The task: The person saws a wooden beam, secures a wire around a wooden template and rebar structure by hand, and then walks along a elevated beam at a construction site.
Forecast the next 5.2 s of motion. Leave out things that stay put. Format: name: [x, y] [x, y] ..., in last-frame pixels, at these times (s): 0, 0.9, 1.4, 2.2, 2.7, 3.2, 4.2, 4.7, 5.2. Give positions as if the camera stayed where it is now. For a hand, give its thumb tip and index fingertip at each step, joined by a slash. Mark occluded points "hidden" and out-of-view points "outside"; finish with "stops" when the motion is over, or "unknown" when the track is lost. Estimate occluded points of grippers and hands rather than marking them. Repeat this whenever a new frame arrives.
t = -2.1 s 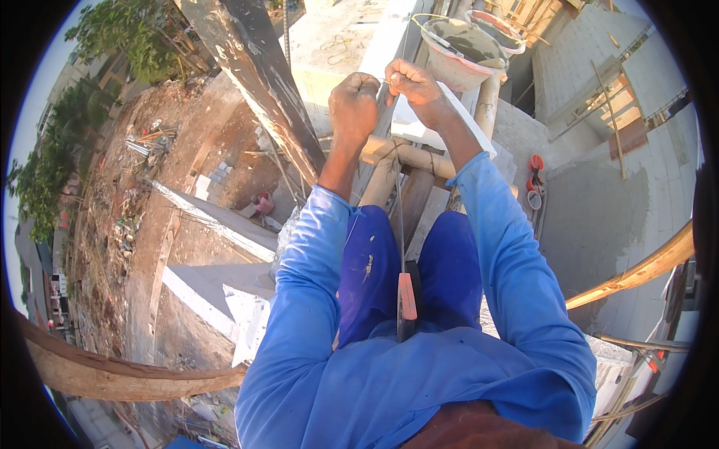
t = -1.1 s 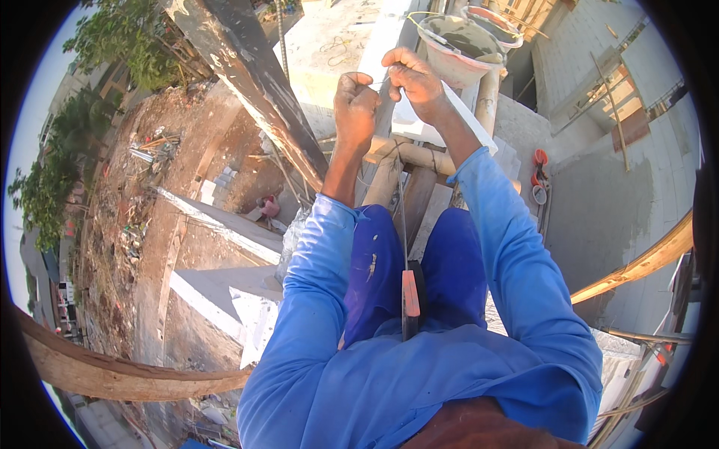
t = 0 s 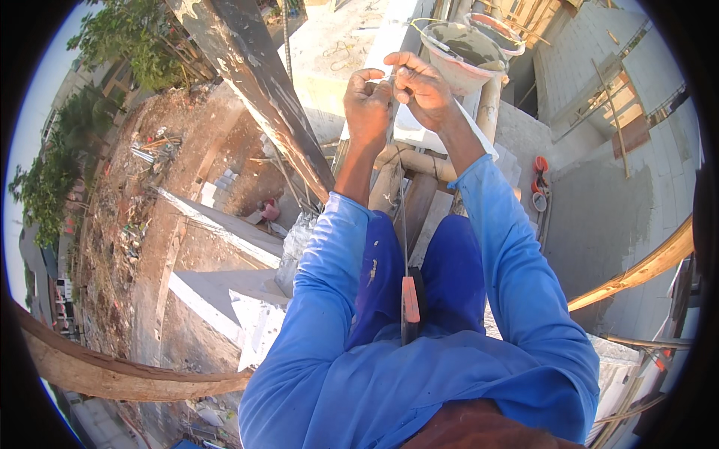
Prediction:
left hand: [386, 85]/[383, 79] [389, 81]/[392, 78] [385, 79]/[389, 81] [391, 85]/[386, 75] [394, 80]/[392, 79] [392, 81]/[396, 78] [390, 90]/[390, 89] [404, 99]/[402, 96] [397, 96]/[395, 80]
right hand: [401, 69]/[384, 66] [398, 75]/[382, 68] [395, 77]/[383, 68] [400, 74]/[394, 76] [405, 77]/[388, 66] [407, 75]/[391, 61] [400, 77]/[386, 60] [404, 80]/[386, 62] [405, 83]/[389, 67]

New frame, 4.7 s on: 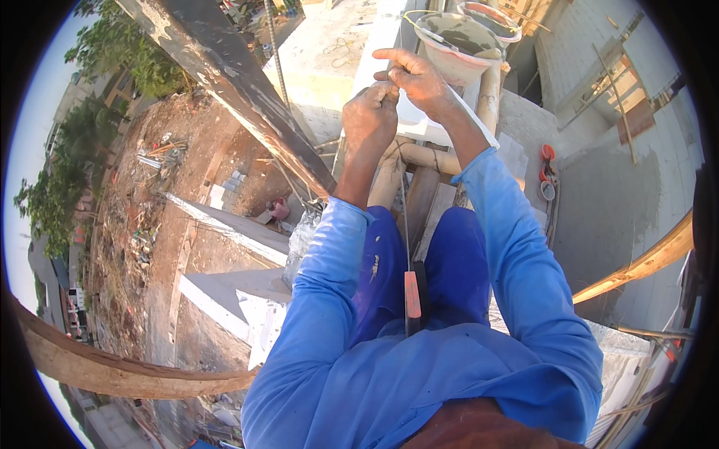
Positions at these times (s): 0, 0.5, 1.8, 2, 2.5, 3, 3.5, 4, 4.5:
thin pale string: [389, 81] [383, 82] [375, 83] [376, 83] [374, 82] [367, 73] [376, 81] [368, 92] [365, 87]
left hand: [394, 92]/[392, 90] [387, 90]/[384, 75] [365, 83]/[364, 83] [368, 84]/[364, 84] [366, 83]/[368, 84] [356, 73]/[360, 74] [371, 81]/[371, 76] [356, 98]/[356, 85] [361, 93]/[359, 92]
right hand: [392, 73]/[373, 57] [394, 77]/[378, 62] [392, 81]/[391, 81] [391, 84]/[390, 83] [390, 83]/[385, 82] [388, 79]/[383, 77] [387, 79]/[383, 78] [378, 89]/[375, 86] [371, 84]/[371, 82]

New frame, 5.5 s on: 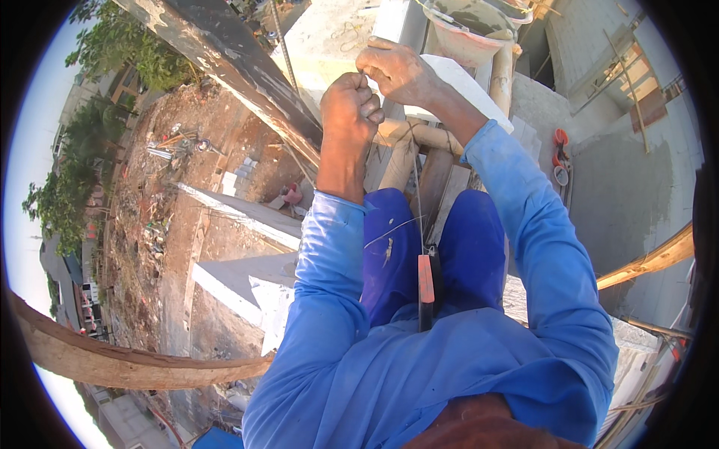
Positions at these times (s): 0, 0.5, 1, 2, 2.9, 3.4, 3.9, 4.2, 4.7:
thin pale string: [366, 76] [369, 79] [370, 65] [390, 111] [400, 97] [405, 90] stops
left hand: [361, 83]/[362, 85] [363, 81]/[363, 85] [373, 79]/[364, 73] [378, 85]/[382, 85] [397, 80]/[400, 83] [400, 81]/[401, 80] [399, 84]/[398, 85] [388, 76]/[393, 78] [401, 79]/[401, 81]
right hand: [367, 71]/[366, 68] [369, 71]/[364, 68] [376, 61]/[361, 48] [402, 74]/[405, 51] [402, 89]/[402, 90] [411, 71]/[409, 67] [401, 73]/[399, 75] stops

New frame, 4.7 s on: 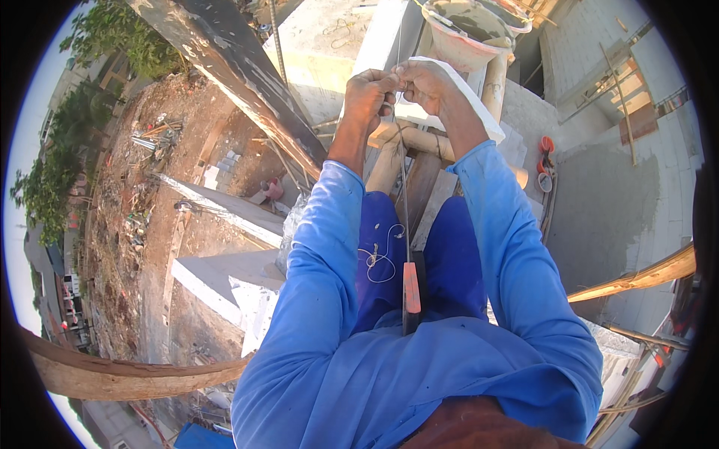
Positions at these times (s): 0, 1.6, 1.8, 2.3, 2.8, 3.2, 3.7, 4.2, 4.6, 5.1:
thin pale string: [397, 90] [397, 123] [402, 139] [416, 140] [442, 127] [423, 159] [401, 165] [402, 164] [388, 182] [355, 115]
left hand: [396, 80]/[395, 82] [393, 100]/[396, 102] [400, 119]/[402, 119] [412, 106]/[414, 109] [433, 95]/[439, 101] [406, 108]/[409, 110] [394, 103]/[393, 106] [391, 108]/[390, 108] [381, 118]/[381, 118] [352, 80]/[348, 77]
right hand: [395, 70]/[393, 73] [399, 125]/[393, 127] [402, 139]/[396, 139] [417, 127]/[414, 126] [445, 117]/[433, 119] [419, 173]/[414, 180] [408, 176]/[402, 185] [403, 183]/[397, 188] [397, 209]/[408, 199] [407, 226]/[415, 207]

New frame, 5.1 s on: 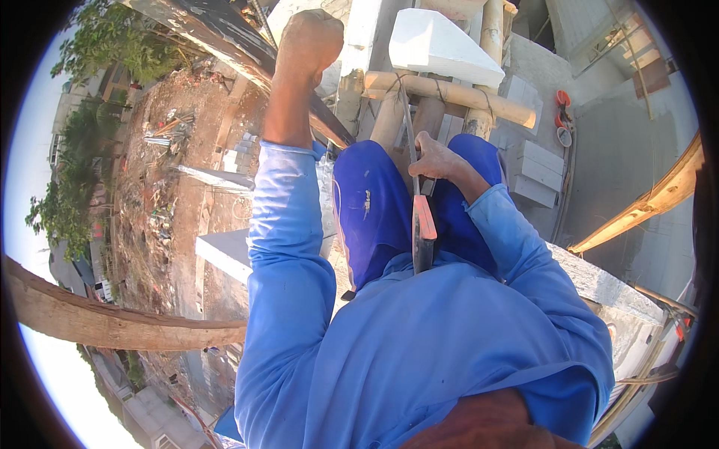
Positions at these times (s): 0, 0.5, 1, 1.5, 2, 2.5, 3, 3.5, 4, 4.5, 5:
thin pale string: [340, 62] [305, 41] [280, 69] [255, 80] [254, 80] [297, 115] [320, 115] [326, 72] [264, 48] [236, 65] [227, 93]
left hand: [331, 30]/[328, 29] [294, 58]/[300, 57] [271, 96]/[278, 86] [246, 112]/[254, 98] [245, 115]/[248, 101] [308, 159]/[317, 155] [336, 182]/[341, 183] [344, 128]/[342, 117] [263, 54]/[278, 53] [216, 94]/[220, 89] [213, 148]/[212, 134]
right hand: [412, 167]/[419, 148] [314, 16]/[311, 31] [286, 44]/[292, 56] [275, 54]/[272, 59] [270, 50]/[271, 61] [285, 23]/[286, 33] [299, 18]/[303, 28] [282, 2]/[292, 13] [254, 16]/[256, 26] [249, 38]/[249, 44] [252, 49]/[243, 52]

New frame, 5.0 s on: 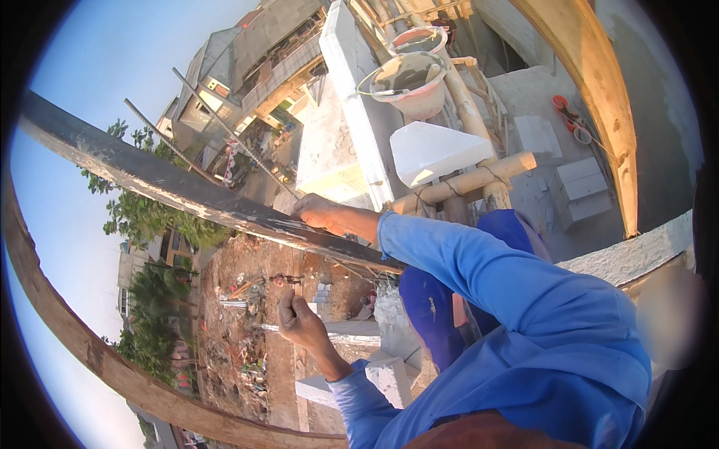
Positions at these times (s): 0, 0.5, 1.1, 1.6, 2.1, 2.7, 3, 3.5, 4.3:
left hand: [295, 300]/[291, 290] [285, 307]/[281, 299] [286, 312]/[283, 305] [283, 313]/[282, 305] [285, 320]/[284, 312] [286, 324]/[287, 318] stops

